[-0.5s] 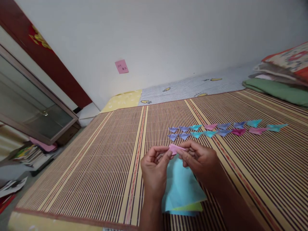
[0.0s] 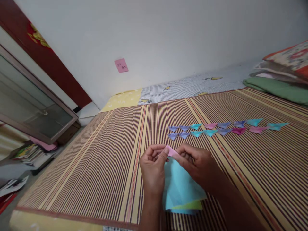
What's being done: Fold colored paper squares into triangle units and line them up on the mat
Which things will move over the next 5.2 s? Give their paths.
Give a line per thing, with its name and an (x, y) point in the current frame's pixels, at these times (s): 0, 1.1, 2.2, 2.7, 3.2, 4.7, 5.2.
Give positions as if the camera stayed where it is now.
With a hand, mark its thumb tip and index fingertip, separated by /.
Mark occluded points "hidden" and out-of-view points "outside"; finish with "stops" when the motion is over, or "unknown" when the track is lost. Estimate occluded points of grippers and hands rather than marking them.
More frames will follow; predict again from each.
pink folded paper piece: (172, 152) (170, 155) (176, 154) (169, 150) (169, 149) (179, 151) (169, 148)
left hand: (169, 148)/(166, 148) (174, 151)/(171, 147) (178, 150)/(180, 157) (168, 147)/(170, 154) (172, 148)/(172, 155) (175, 148)/(178, 147) (166, 151)/(171, 137)
right hand: (174, 153)/(177, 162) (173, 150)/(173, 153) (178, 147)/(180, 153) (176, 150)/(180, 161) (173, 150)/(177, 162) (182, 141)/(178, 148) (171, 151)/(173, 144)

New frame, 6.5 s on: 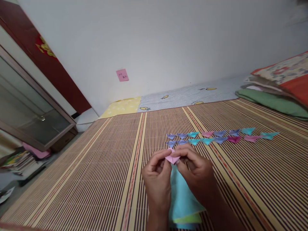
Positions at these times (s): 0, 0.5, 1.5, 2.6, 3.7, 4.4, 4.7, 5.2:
pink folded paper piece: (173, 158) (174, 156) (172, 152) (172, 156) (171, 158) (168, 160) (166, 162) (180, 184)
left hand: (170, 158)/(171, 152) (173, 156)/(171, 152) (169, 155)/(167, 150) (170, 158)/(171, 154) (170, 155)/(167, 156) (169, 158)/(168, 159) (166, 159)/(166, 162) (184, 182)/(185, 184)
right hand: (178, 158)/(173, 158) (177, 155)/(176, 157) (178, 154)/(172, 150) (177, 155)/(173, 158) (172, 154)/(173, 155) (170, 158)/(172, 166) (171, 160)/(170, 167) (187, 182)/(182, 185)

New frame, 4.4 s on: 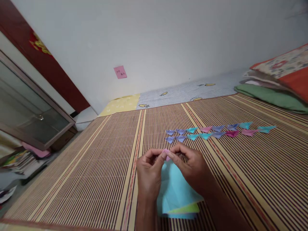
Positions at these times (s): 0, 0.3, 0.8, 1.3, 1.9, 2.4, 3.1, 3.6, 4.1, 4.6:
pink folded paper piece: (166, 154) (165, 156) (178, 176) hidden hidden hidden hidden hidden hidden hidden
left hand: (167, 152)/(166, 153) (164, 153)/(165, 156) (181, 174)/(183, 176) unknown
right hand: (168, 152)/(170, 160) (169, 154)/(168, 161) (184, 173)/(179, 177) unknown

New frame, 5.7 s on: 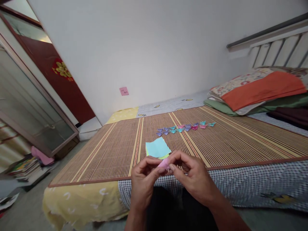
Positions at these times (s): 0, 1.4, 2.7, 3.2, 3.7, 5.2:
pink folded paper piece: (165, 165) (163, 157) (162, 159) (162, 159) (162, 151) (160, 131)
left hand: (166, 166)/(162, 164) (161, 161)/(160, 158) (163, 161)/(158, 159) (161, 159)/(162, 162) (161, 151)/(162, 149) (161, 130)/(162, 130)
right hand: (169, 164)/(166, 166) (169, 158)/(166, 158) (167, 160)/(165, 166) (165, 158)/(165, 158) (168, 152)/(166, 155) (164, 130)/(162, 131)

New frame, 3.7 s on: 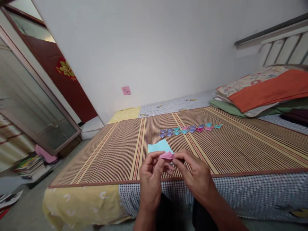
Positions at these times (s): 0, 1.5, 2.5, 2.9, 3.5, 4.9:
pink folded paper piece: (167, 157) (163, 133) (166, 134) stops
left hand: (165, 157)/(167, 155) (165, 132)/(166, 132) (164, 134)/(165, 135) (163, 136)/(165, 136) (163, 137)/(164, 137) (163, 134)/(162, 135)
right hand: (174, 158)/(171, 162) (168, 132)/(166, 133) (168, 133)/(167, 135) stops

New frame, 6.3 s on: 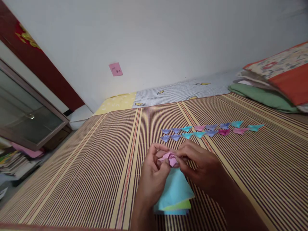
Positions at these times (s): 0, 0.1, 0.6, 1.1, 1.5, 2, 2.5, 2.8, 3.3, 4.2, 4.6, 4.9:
pink folded paper piece: (169, 159) (169, 159) (169, 158) (169, 159) (169, 159) (171, 156) (171, 157) (171, 157) (172, 159) (171, 156) (169, 154) (167, 153)
left hand: (172, 156)/(168, 152) (168, 154)/(167, 150) (170, 155)/(166, 150) (172, 158)/(169, 151) (170, 157)/(168, 151) (171, 153)/(169, 151) (170, 154)/(169, 149) (171, 157)/(170, 147) (171, 160)/(172, 148) (171, 153)/(169, 146) (168, 150)/(167, 145) (167, 150)/(165, 145)
right hand: (178, 157)/(176, 162) (178, 157)/(176, 163) (179, 158)/(172, 160) (178, 157)/(175, 161) (183, 154)/(183, 161) unknown

